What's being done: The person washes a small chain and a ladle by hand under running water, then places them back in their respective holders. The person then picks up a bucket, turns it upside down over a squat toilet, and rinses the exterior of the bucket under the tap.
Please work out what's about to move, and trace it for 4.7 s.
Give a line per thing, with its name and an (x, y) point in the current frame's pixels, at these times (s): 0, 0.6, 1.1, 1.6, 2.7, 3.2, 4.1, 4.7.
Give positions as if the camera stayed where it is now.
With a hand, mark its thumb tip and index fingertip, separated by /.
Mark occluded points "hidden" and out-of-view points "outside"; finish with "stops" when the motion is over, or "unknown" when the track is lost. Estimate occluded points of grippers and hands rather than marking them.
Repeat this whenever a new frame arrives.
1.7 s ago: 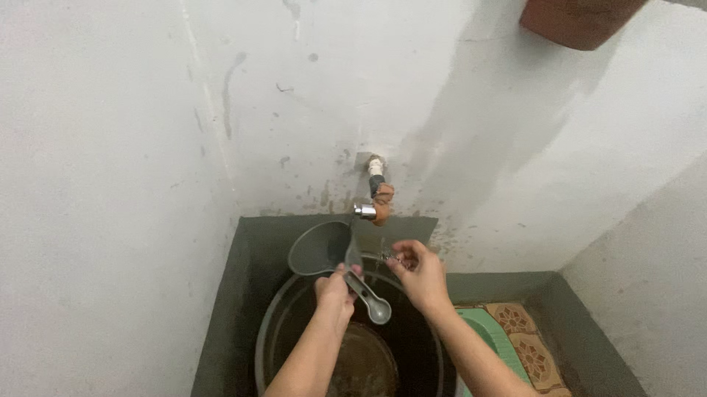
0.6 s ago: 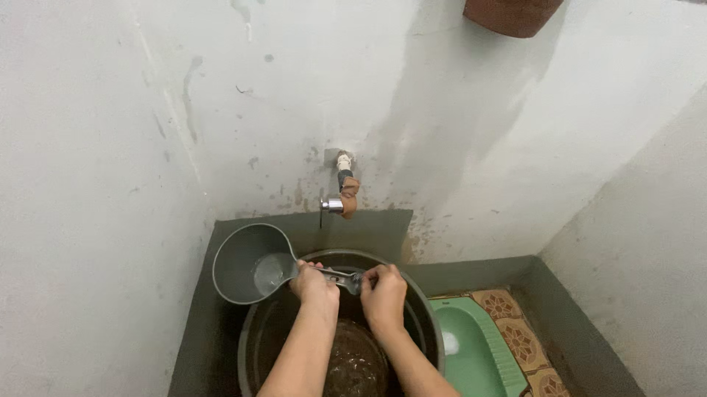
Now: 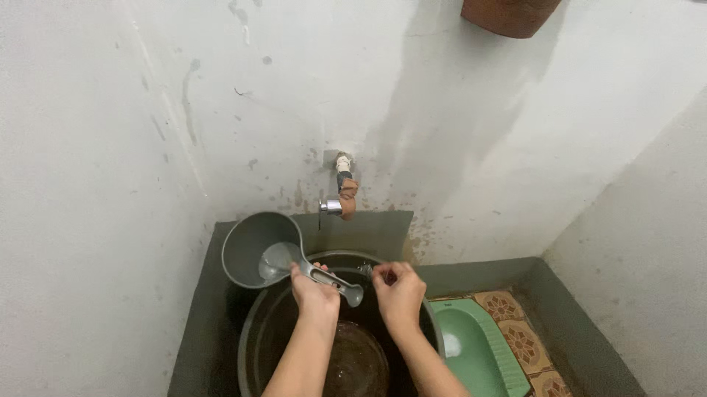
gray plastic ladle: (271, 254) (267, 252) (255, 238) (273, 252) (285, 251) (293, 243) (328, 245) (322, 265)
small metal chain: (368, 270) (313, 273) (366, 271) (365, 255) (366, 244) (356, 236) hidden hidden
left hand: (291, 267)/(311, 265) (285, 266)/(312, 256) (273, 257)/(297, 253) (295, 270)/(304, 272) (321, 239)/(316, 249) (328, 240)/(326, 241) (336, 277)/(346, 282) (328, 291)/(338, 292)
right hand: (378, 274)/(380, 268) (326, 285)/(314, 270) (373, 281)/(370, 271) (371, 253)/(370, 248) (373, 237)/(367, 240) (361, 241)/(361, 234) (334, 248)/(335, 239) (347, 273)/(352, 270)

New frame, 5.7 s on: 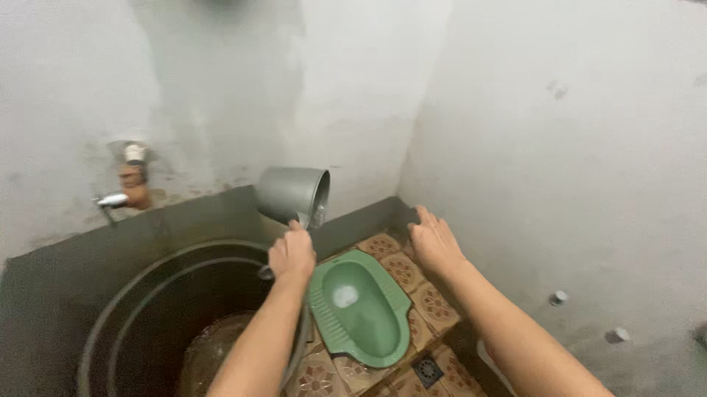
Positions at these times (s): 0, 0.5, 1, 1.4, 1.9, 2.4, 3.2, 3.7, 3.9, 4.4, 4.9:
gray plastic ladle: (294, 198) (405, 142) (602, 227) (640, 276) (575, 251) (545, 246) outside outside outside outside outside
small metal chain: hidden hidden (692, 304) (703, 352) (706, 342) outside outside stops
left hand: (305, 246)/(293, 231) (373, 192)/(372, 181) (572, 255)/(549, 249) (607, 298)/(608, 307) (553, 265)/(554, 271) (551, 257)/(557, 259) outside (704, 306)/(698, 326) (686, 296)/(680, 317) (676, 286)/(668, 305) (667, 282)/(657, 300)
right hand: (408, 246)/(412, 234) (506, 245)/(509, 242) outside outside (701, 345)/outside (676, 316)/(676, 305) outside outside outside outside outside

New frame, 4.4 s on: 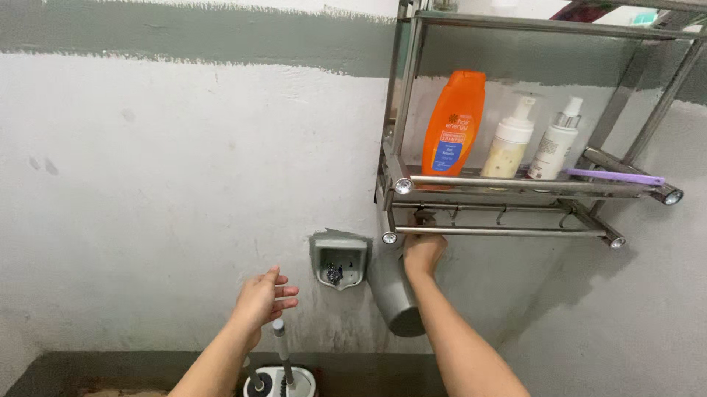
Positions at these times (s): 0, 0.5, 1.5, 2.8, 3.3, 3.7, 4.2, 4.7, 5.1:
left hand: (273, 269)/(287, 281) (266, 271)/(280, 284) (120, 360)/(49, 324) unknown
right hand: (410, 219)/(416, 223) (411, 216)/(417, 219) (283, 339)/(327, 288) outside outside outside outside outside outside/(173, 388)

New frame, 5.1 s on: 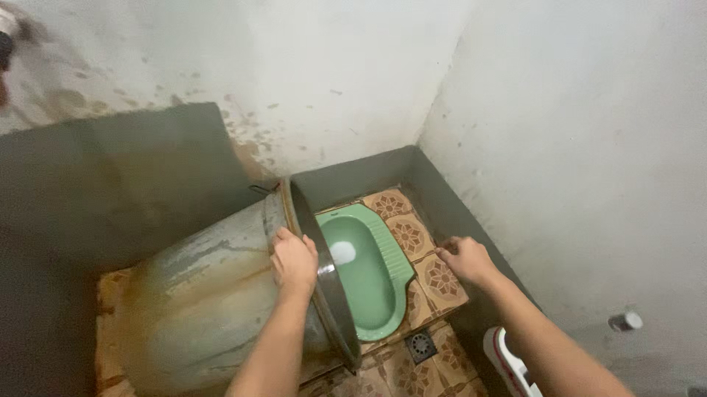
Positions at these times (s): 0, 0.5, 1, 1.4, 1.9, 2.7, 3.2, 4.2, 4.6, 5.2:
large gray bucket: (232, 303) (243, 294) (243, 294) (243, 294) (243, 294) (259, 273) (306, 269) (211, 283) (180, 280) (180, 273)
left hand: (305, 237)/(287, 237) (333, 230)/(311, 211) (357, 244)/(334, 214) (351, 246)/(333, 215) (322, 240)/(287, 216) (163, 309)/(154, 319) (202, 290)/(209, 314) (37, 290)/(60, 304) outside outside/(6, 130)
right hand: (438, 252)/(444, 247) (464, 251)/(467, 219) (445, 257)/(448, 216) (440, 253)/(447, 213) (381, 247)/(389, 208) (318, 225)/(310, 208) (388, 228)/(395, 216) (268, 225)/(289, 240) (213, 229)/(242, 222) (202, 235)/(231, 219)

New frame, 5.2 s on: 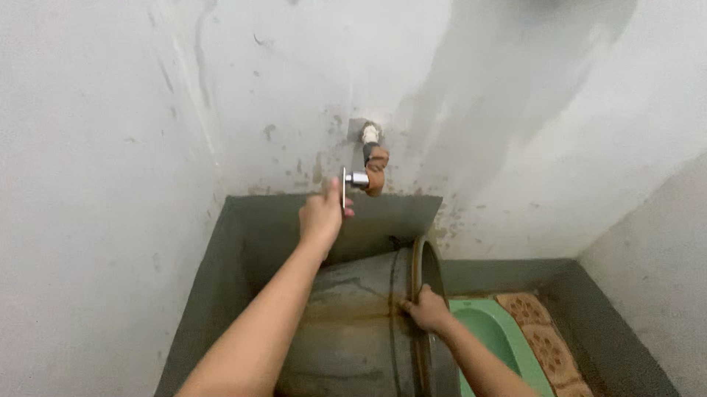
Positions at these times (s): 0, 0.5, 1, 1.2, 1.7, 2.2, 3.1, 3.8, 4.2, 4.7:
large gray bucket: (365, 325) (356, 339) (363, 341) (366, 338) (380, 330) (382, 328) (413, 326) (355, 332) (351, 339) (349, 335)
left hand: (334, 178)/(345, 198) (254, 272)/(285, 277) (246, 334)/(244, 347) (255, 342)/(247, 361) (256, 292)/(247, 305) (274, 275)/(268, 278) (364, 296)/(355, 288) (330, 281)/(313, 278) (382, 299)/(365, 287) (423, 341)/(406, 317)
right hand: (402, 302)/(422, 293) (413, 293)/(422, 315) (436, 307)/(447, 324) (449, 307)/(463, 340) (493, 311)/(491, 338) (499, 293)/(493, 308) (548, 345)/(561, 356) (453, 358)/(477, 373) (471, 393)/outside (440, 389)/outside

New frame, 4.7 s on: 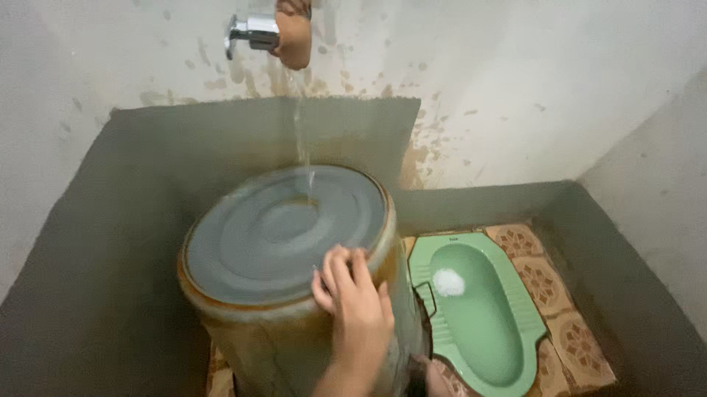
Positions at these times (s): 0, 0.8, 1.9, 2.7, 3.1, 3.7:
chrome tap lever: (231, 36) (231, 36) (231, 36) (223, 1) outside hidden
left hand: (387, 284)/(361, 252) (389, 332)/(357, 308) (208, 119)/(215, 147) (172, 153)/(182, 175) (238, 205)/(262, 112) outside
right hand: (419, 340)/(421, 355) (357, 178)/(346, 175) outside (263, 116)/(220, 25) (396, 162)/(355, 76) unknown

